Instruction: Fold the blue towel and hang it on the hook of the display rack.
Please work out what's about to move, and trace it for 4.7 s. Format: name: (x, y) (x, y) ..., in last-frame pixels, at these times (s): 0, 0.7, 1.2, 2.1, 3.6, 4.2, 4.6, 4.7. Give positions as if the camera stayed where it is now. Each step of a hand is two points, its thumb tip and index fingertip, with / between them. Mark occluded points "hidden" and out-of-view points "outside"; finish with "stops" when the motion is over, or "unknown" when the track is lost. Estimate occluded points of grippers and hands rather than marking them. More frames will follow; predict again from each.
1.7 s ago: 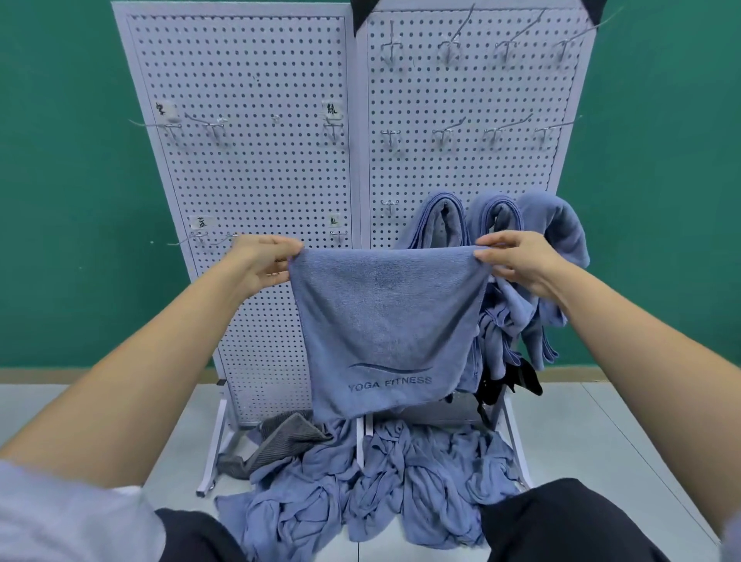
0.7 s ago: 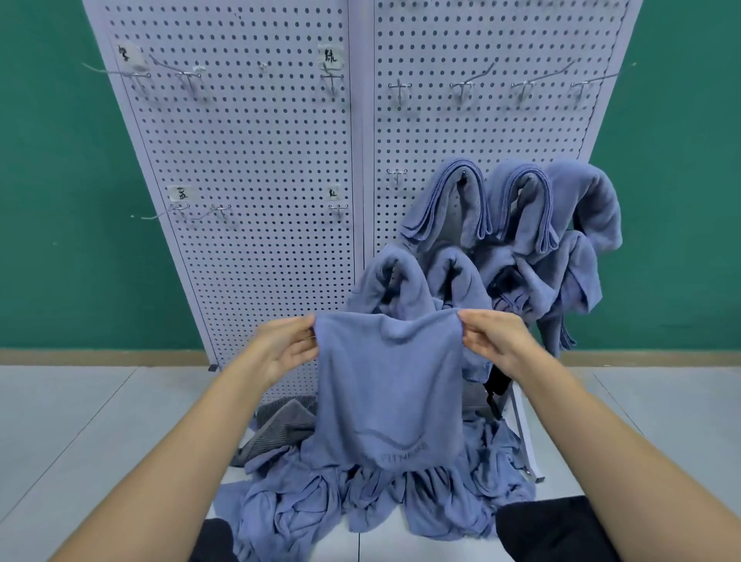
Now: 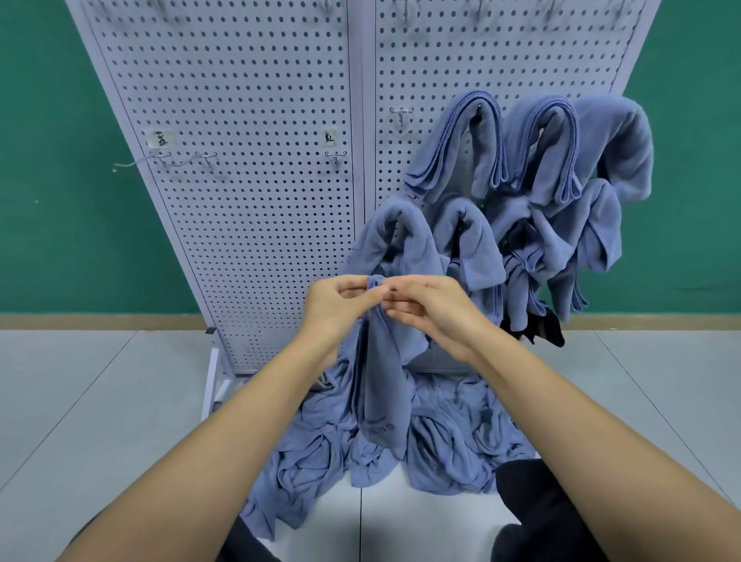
blue towel: (386, 365) (385, 345) (364, 358) (473, 274) (419, 211) (369, 92) (387, 114) (386, 114)
left hand: (383, 285)/(379, 281) (351, 286)/(346, 272) (373, 293)/(373, 279) (398, 313)/(414, 325) (327, 209)/(323, 214) (294, 98)/(290, 106) (326, 136)/(316, 118) (326, 124)/(330, 106)
right hand: (395, 289)/(379, 285) (402, 285)/(401, 284) (387, 306)/(411, 310) (545, 166)/(541, 189) (519, 183)/(521, 186) (457, 20)/(479, 6) (455, 131)/(441, 107) (438, 136)/(431, 112)

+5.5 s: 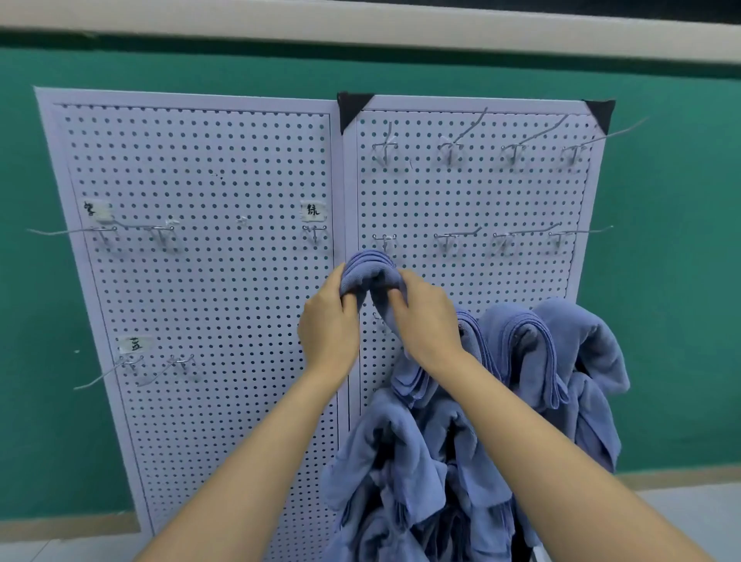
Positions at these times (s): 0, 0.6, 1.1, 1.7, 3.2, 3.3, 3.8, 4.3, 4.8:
blue towel: (372, 271) (389, 325) (396, 326) (390, 330) hidden hidden (382, 338) stops
left hand: (342, 287)/(348, 262) (367, 343)/(382, 320) (374, 342)/(376, 309) (368, 357)/(363, 312) outside outside outside (443, 537)/(423, 552) outside
right hand: (396, 281)/(395, 290) (411, 347)/(407, 349) (415, 354)/(407, 344) (403, 361)/(403, 326) outside outside outside (462, 515)/(466, 524) (408, 556)/outside

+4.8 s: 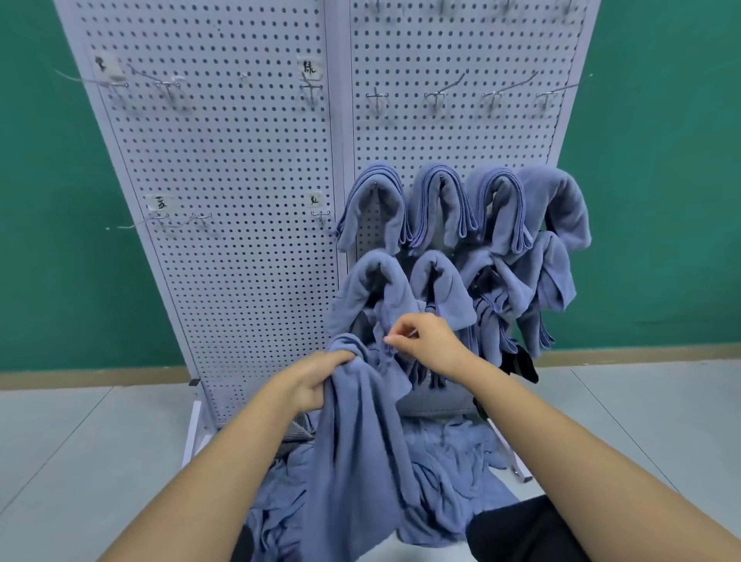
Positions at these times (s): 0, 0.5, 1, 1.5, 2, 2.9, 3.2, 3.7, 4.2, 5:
blue towel: (359, 452) (392, 357) (374, 376) (402, 391) (390, 366) (399, 340) (392, 338) (383, 361) (373, 355) (376, 405)
left hand: (357, 361)/(362, 371) (361, 283)/(388, 287) (337, 279)/(364, 287) (303, 361)/(301, 365) (318, 298)/(325, 308) (299, 251)/(302, 253) (286, 248)/(273, 246) (293, 293)/(296, 275) (273, 307)/(277, 314) (363, 334)/(367, 332)
right hand: (386, 336)/(395, 345) (398, 355)/(393, 376) (398, 321)/(382, 328) (452, 315)/(440, 320) (469, 277)/(473, 286) (502, 229)/(509, 224) (498, 251)/(501, 231) (474, 279)/(473, 268) (472, 299)/(476, 311) (379, 339)/(381, 339)

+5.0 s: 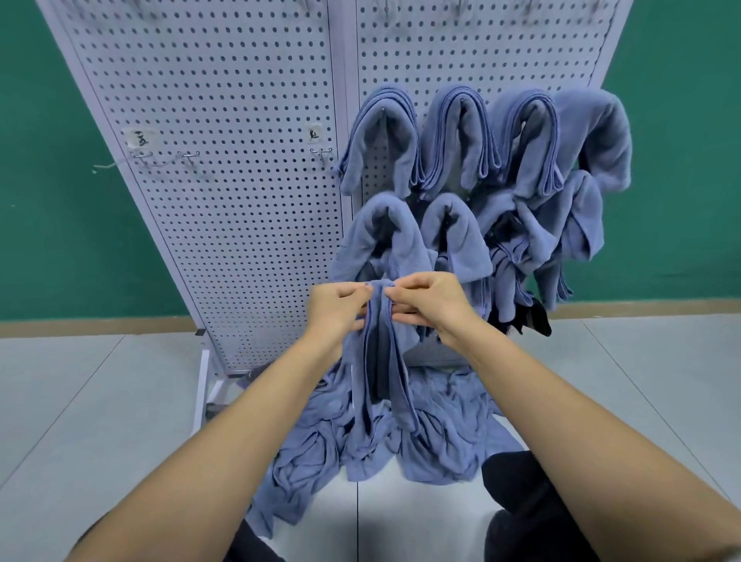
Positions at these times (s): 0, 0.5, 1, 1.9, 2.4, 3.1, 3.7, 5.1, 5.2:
blue towel: (382, 359) (385, 368) (394, 356) (477, 259) (463, 234) (581, 291) (549, 260) outside outside
left hand: (369, 285)/(373, 284) (373, 284)/(385, 284) (358, 286)/(368, 284) (386, 291)/(397, 294) (340, 222)/(353, 209) (460, 210)/(448, 215) (548, 262)/(544, 256) outside outside/(577, 2)
right hand: (386, 291)/(389, 291) (408, 289)/(404, 268) (388, 296)/(404, 299) (565, 160)/(567, 182) (599, 219)/(592, 212) (563, 240)/(574, 204) (574, 142)/(586, 126) outside outside

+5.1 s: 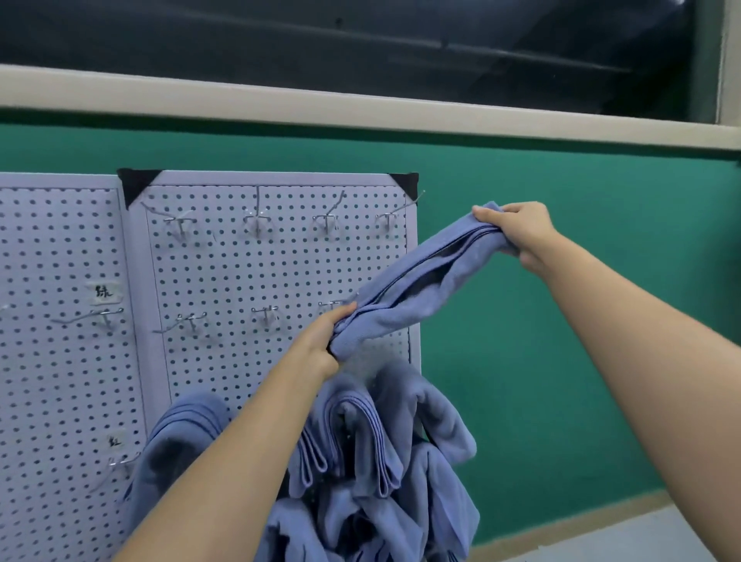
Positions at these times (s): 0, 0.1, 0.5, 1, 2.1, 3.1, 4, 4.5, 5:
blue towel: (419, 282) (415, 286) (418, 324) (421, 313) (405, 325) stops
left hand: (358, 307)/(366, 314) (359, 308)/(366, 314) (384, 326)/(370, 312) (386, 321)/(393, 282) (346, 409)/(343, 387) outside outside outside outside
right hand: (470, 211)/(483, 222) (464, 226)/(478, 235) (450, 317)/(449, 309) (438, 323)/(427, 286) (401, 419)/(385, 405) outside outside outside outside

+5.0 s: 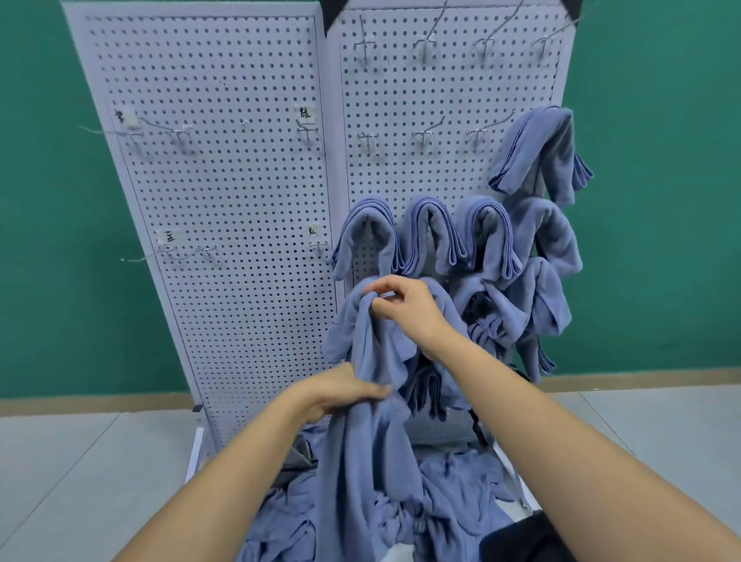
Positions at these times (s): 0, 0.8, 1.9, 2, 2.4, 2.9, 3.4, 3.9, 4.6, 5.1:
blue towel: (368, 429) (363, 409) (371, 433) (371, 436) (366, 438) (360, 424) (369, 423) (371, 441) (377, 413) (401, 350)
left hand: (397, 389)/(391, 384) (319, 325)/(328, 331) (284, 366)/(277, 369) (283, 365)/(273, 368) (283, 398)/(293, 379) (264, 360)/(266, 368) (328, 353)/(331, 354) (368, 348)/(373, 350) (342, 335)/(357, 332) (348, 371)/(345, 371)
right hand: (371, 304)/(364, 296) (417, 324)/(402, 328) (459, 349)/(460, 347) (456, 353)/(456, 350) (454, 386)/(443, 373) (452, 350)/(457, 359) (407, 347)/(410, 347) (378, 351)/(369, 355) (373, 339)/(378, 341) (380, 259)/(390, 268)

